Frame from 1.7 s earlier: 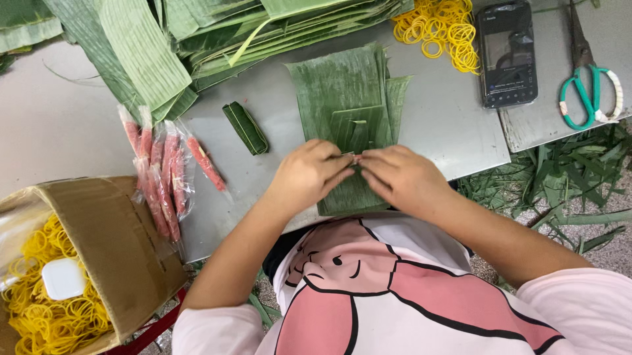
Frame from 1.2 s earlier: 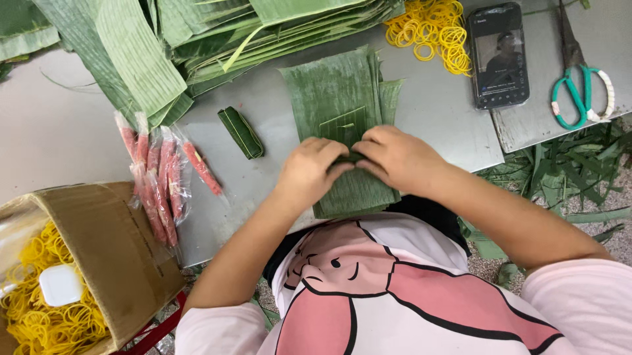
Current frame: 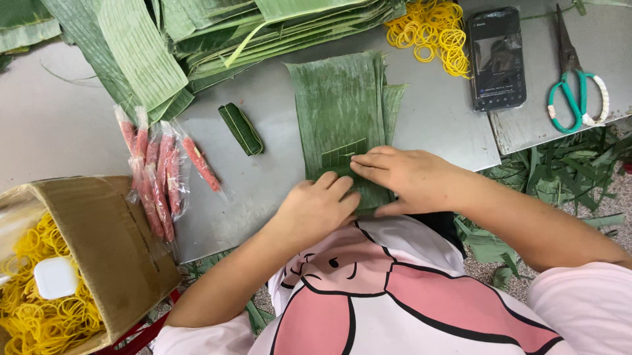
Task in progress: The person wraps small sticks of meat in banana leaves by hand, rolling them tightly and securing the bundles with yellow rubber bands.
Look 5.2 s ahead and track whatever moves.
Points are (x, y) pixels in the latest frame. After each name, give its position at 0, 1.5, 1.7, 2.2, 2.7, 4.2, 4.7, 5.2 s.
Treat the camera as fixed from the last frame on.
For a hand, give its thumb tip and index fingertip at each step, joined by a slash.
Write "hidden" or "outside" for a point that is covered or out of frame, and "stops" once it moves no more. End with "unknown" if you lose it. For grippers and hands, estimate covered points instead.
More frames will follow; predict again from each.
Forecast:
banana leaf wrapper for meat roll: (340, 130) (344, 133) (345, 136) (342, 121) (331, 101) (364, 153) (379, 158) (360, 170)
left hand: (347, 213)/(348, 198) (348, 169)/(341, 154) (344, 152)/(337, 143) (339, 129)/(333, 121) (330, 118)/(322, 89) (368, 176)/(373, 125) (386, 167)/(372, 116) (364, 221)/(341, 131)
right hand: (381, 217)/(352, 163) (358, 173)/(356, 152) (355, 162)/(354, 145) (350, 139)/(348, 123) (350, 119)/(340, 90) (481, 92)/(488, 79) (390, 204)/(380, 153) (370, 208)/(356, 152)

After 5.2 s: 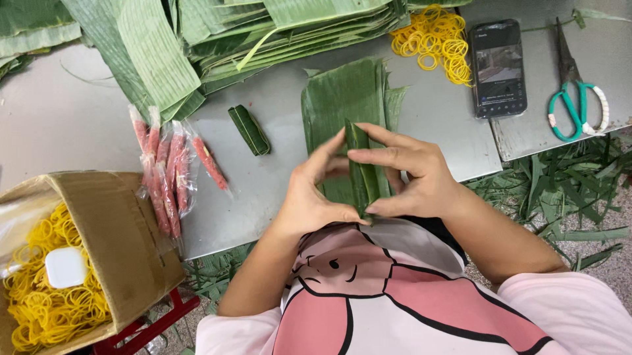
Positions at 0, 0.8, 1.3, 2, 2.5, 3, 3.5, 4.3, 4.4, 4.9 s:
banana leaf wrapper for meat roll: (361, 171) (362, 200) (363, 182) (340, 179) (363, 185) (358, 190) (303, 166) (333, 172) (312, 152) (254, 149)
black smartphone: (497, 69) (497, 69) (495, 68) (461, 69) (448, 71) stops
small stack of banana leaf sheets: (348, 138) (348, 138) (349, 136) (312, 133) stops
yellow rubber band: hidden hidden hidden hidden hidden hidden hidden (339, 147) (315, 154) (302, 174)
small pile of yellow rubber bands: (433, 38) (433, 38) (433, 38) (419, 40) (401, 41) stops
left hand: (363, 221)/(343, 132) (340, 188)/(383, 199) (378, 213)/(360, 150) (355, 207)/(325, 152) (366, 214)/(348, 155) (354, 213)/(345, 154) (329, 185)/(277, 143) (348, 199)/(312, 136) (337, 187)/(294, 123) (251, 169)/(266, 128)
right hand: (370, 208)/(358, 153) (349, 208)/(354, 185) (474, 66)/(526, 16) (438, 69)/(480, 14) (362, 161)/(356, 153) (356, 165)/(352, 160) (380, 55)/(384, 49) (358, 145)/(357, 156) (347, 190)/(347, 191) (357, 232)/(351, 217)

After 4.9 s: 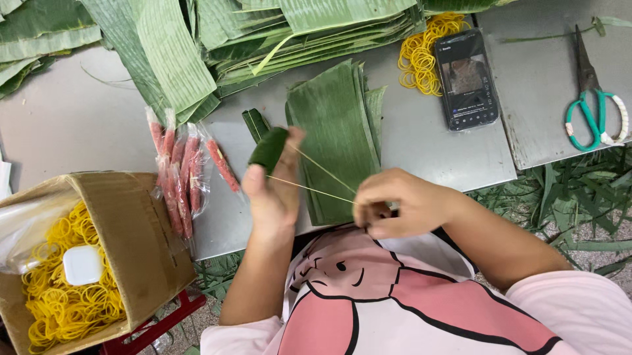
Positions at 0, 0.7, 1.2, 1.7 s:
banana leaf wrapper for meat roll: (269, 152) (338, 159) (334, 193) (245, 142)
yellow rubber band: (316, 177) (336, 166) (334, 193) (246, 142)
left hand: (269, 172)/(281, 131) (376, 190)/(318, 125) (337, 235)/(331, 147) (266, 155)/(231, 123)
right hand: (370, 236)/(364, 222) (364, 192)/(343, 160) (353, 147)/(338, 158) (354, 6)/(342, 20)

